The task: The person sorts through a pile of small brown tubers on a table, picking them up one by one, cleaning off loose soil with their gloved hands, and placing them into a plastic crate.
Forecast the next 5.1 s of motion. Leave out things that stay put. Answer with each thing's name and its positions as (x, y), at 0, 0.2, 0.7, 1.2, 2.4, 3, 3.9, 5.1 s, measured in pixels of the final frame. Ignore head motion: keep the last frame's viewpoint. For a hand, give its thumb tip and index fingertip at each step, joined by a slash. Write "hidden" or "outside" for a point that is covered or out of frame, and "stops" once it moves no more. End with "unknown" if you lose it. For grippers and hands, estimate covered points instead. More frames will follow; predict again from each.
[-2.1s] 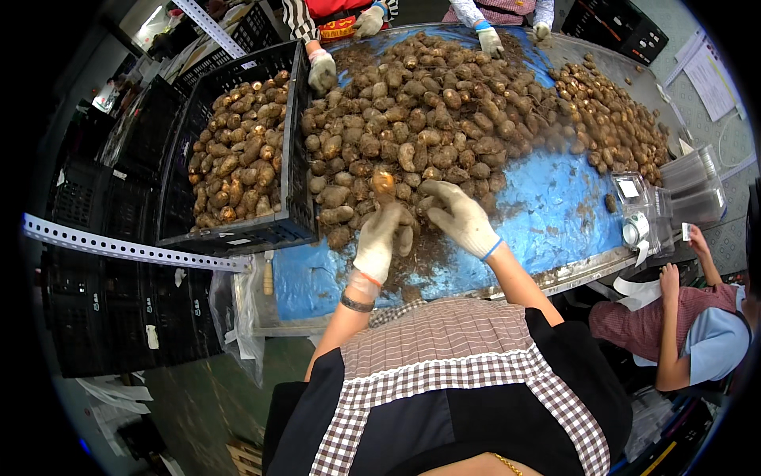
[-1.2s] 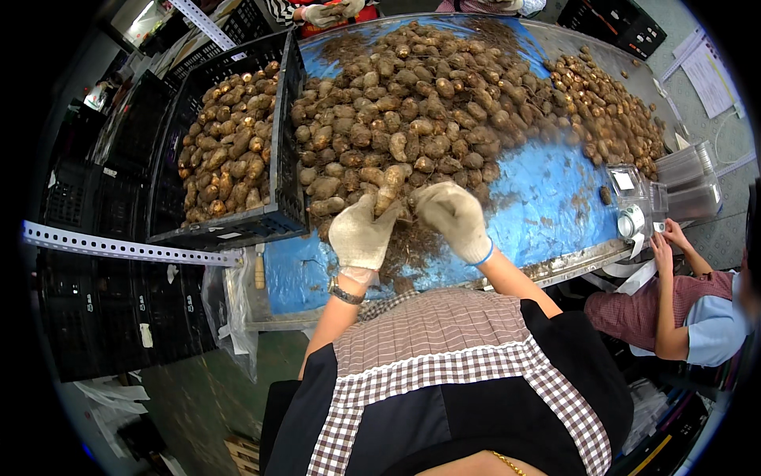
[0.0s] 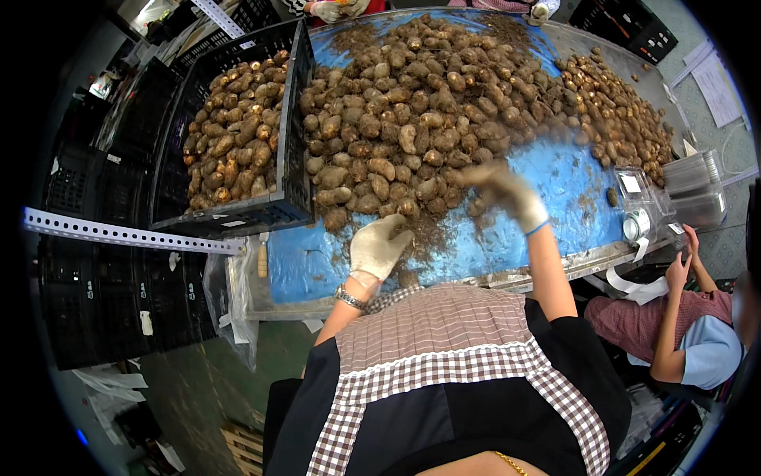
brown tuber with an orange tip: hidden hidden hidden (433, 180) (401, 181) (405, 178) (425, 190) (428, 189)
left hand: (410, 234)/(399, 220) (405, 196)/(393, 188) (414, 147)/(396, 146) (432, 192)/(425, 179) (385, 187)/(398, 205) (400, 190)/(407, 187) (421, 202)/(409, 181) (427, 194)/(421, 171)
right hand: (480, 169)/(472, 168) (571, 149)/(552, 132) (452, 192)/(447, 190) (444, 171)/(447, 166) (431, 195)/(425, 158) (417, 197)/(422, 185) (446, 168)/(446, 162) (425, 198)/(439, 159)

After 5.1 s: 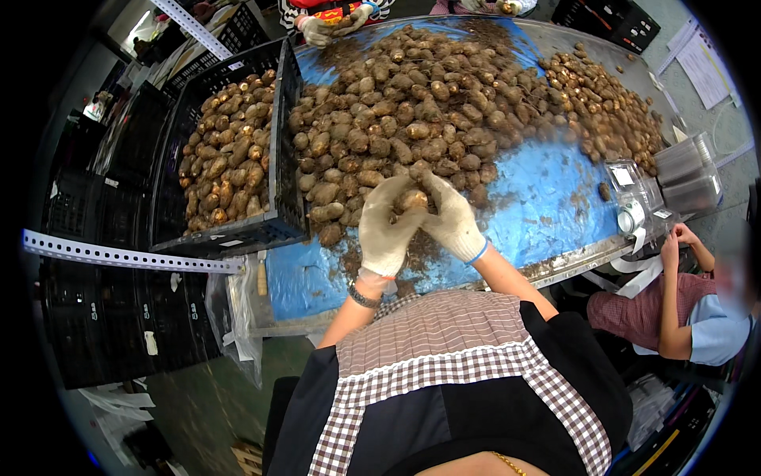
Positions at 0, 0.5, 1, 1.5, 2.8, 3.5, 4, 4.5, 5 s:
brown tuber with an orange tip: (413, 201) (418, 205) (422, 204) (426, 202) (370, 196) (332, 213) (340, 206) (364, 232) hidden
left hand: (412, 206)/(404, 184) (398, 201)/(391, 190) (384, 195)/(382, 189) (380, 206)/(378, 204) (360, 223)/(362, 207) (336, 227)/(338, 210) (334, 225)/(344, 211) (356, 246)/(350, 216) (344, 224)/(357, 233)
right hand: (411, 210)/(422, 171) (415, 220)/(431, 169) (418, 219)/(434, 169) (422, 216)/(436, 172) (372, 202)/(373, 180) (334, 202)/(337, 184) (340, 206)/(337, 173) (364, 205)/(367, 200) (346, 230)/(352, 216)

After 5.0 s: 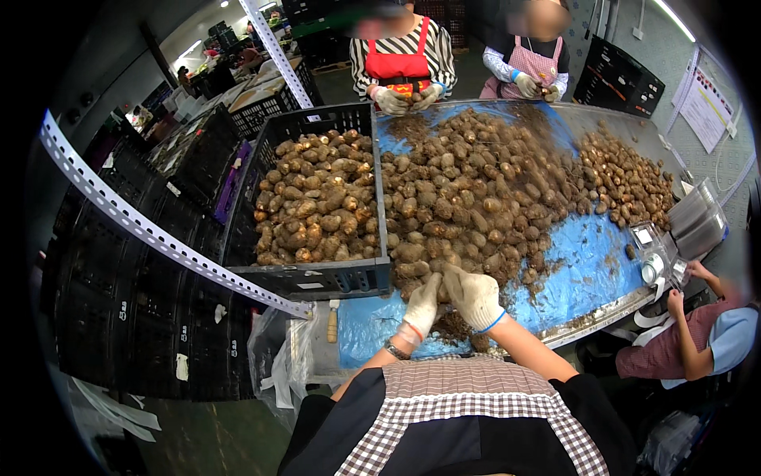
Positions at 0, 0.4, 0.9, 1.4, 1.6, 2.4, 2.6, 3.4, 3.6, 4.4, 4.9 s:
brown tuber with an orange tip: hidden hidden hidden hidden (448, 285) (455, 276) (453, 280) (459, 283) (481, 283) hidden hidden
oval brown tuber: hidden hidden hidden hidden hidden hidden hidden hidden hidden (453, 249) (455, 273)
left hand: (434, 279)/(443, 289) (459, 296)/(450, 301) (439, 292)/(439, 303) (431, 277)/(439, 294) (438, 272)/(437, 293) (451, 281)/(446, 264) (429, 267)/(431, 263) (436, 276)/(433, 264) (432, 294)/(420, 275) (433, 304)/(427, 292) (442, 277)/(445, 263)
right hand: (443, 282)/(447, 271) (451, 283)/(446, 297) (437, 289)/(436, 276) (440, 289)/(439, 274) (451, 273)/(451, 272) (459, 285)/(461, 259) (462, 287)/(457, 270) (474, 279)/(466, 280) (496, 271)/(489, 274) (445, 254)/(448, 247) (469, 250)/(461, 253)

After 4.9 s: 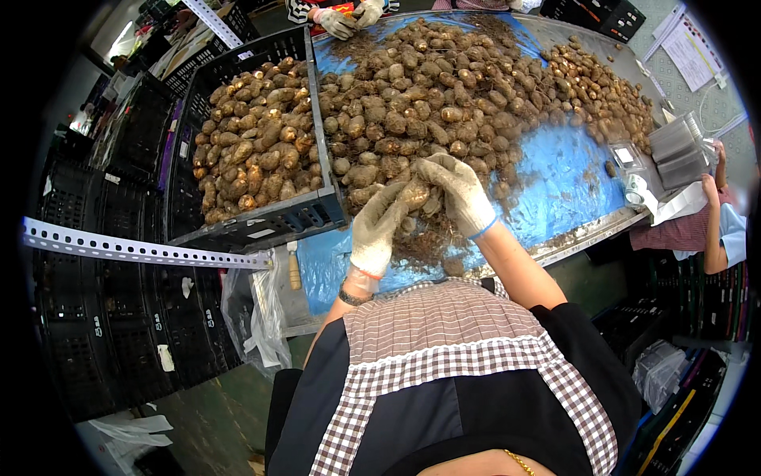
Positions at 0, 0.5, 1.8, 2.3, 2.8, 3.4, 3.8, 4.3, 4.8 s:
oval brown tuber: (413, 194) (264, 154) hidden hidden hidden hidden hidden hidden hidden
long curved brown tuber: hidden hidden (408, 209) (421, 207) (410, 199) (421, 198) (426, 189) (419, 192) (419, 182)
left hand: (398, 201)/(400, 184) (273, 183)/(291, 156) (422, 224)/(419, 222) (413, 217)/(409, 205) (413, 207)/(406, 209) (409, 205)/(410, 198) (410, 192)/(411, 184) (424, 205)/(429, 200) (401, 181)/(412, 203)
right hand: (425, 166)/(417, 170) (425, 173)/(419, 172) (423, 216)/(421, 199) (423, 230)/(422, 220) (415, 209)/(417, 199) (425, 214)/(424, 198) (417, 208)/(425, 210) (428, 201)/(423, 186) (418, 203)/(418, 158)

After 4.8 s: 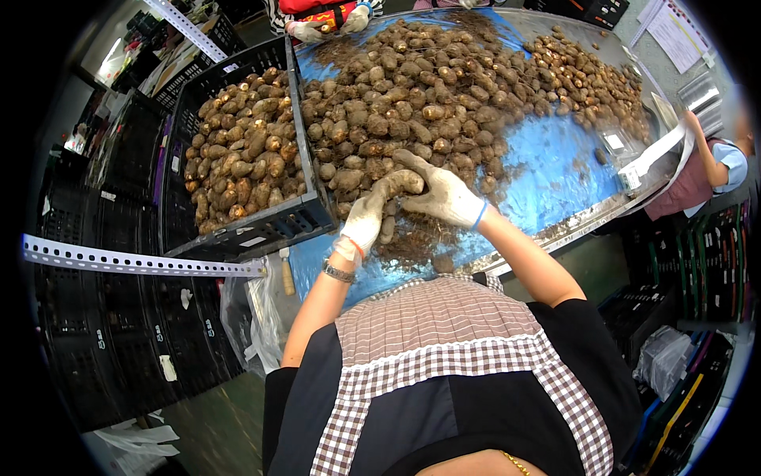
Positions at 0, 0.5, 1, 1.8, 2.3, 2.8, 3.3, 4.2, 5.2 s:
long curved brown tuber: (401, 182) (410, 184) (410, 177) (418, 190) (413, 203) (414, 202) (408, 200) (417, 204) hidden
left hand: (383, 182)/(396, 203) (390, 188)/(384, 194) (403, 197)/(389, 179) (422, 202)/(405, 174) (422, 211)/(405, 180) (418, 211)/(404, 182) (417, 204)/(401, 184) (428, 208)/(406, 190) (390, 183)/(393, 185)
right hand: (401, 203)/(398, 158) (406, 190)/(413, 172) (429, 174)/(422, 164) (424, 161)/(416, 161) (405, 172)/(413, 169) (407, 177)/(411, 186) (412, 169)/(411, 164) (403, 175)/(399, 186) (395, 187)/(389, 166)

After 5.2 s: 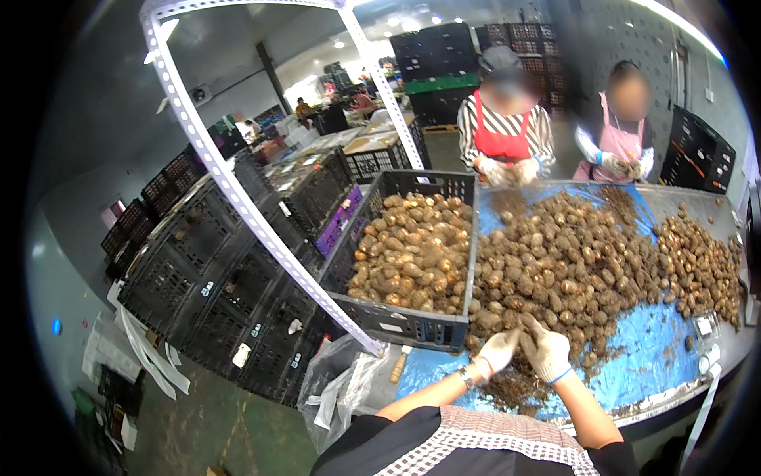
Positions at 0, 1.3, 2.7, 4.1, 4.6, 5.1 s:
long curved brown tuber: hidden (542, 343) (526, 351) (529, 351) (548, 341) (549, 340)
left hand: (521, 332)/(521, 336) (523, 338)/(534, 335) (505, 340)/(519, 343) (522, 344)/(521, 357) (514, 338)/(515, 339) (534, 351)/(530, 358)
right hand: (526, 336)/(528, 319) (555, 327)/(545, 326) (542, 322)/(544, 305) (538, 340)/(539, 331) (568, 331)/(552, 334) (566, 334)/(553, 337)

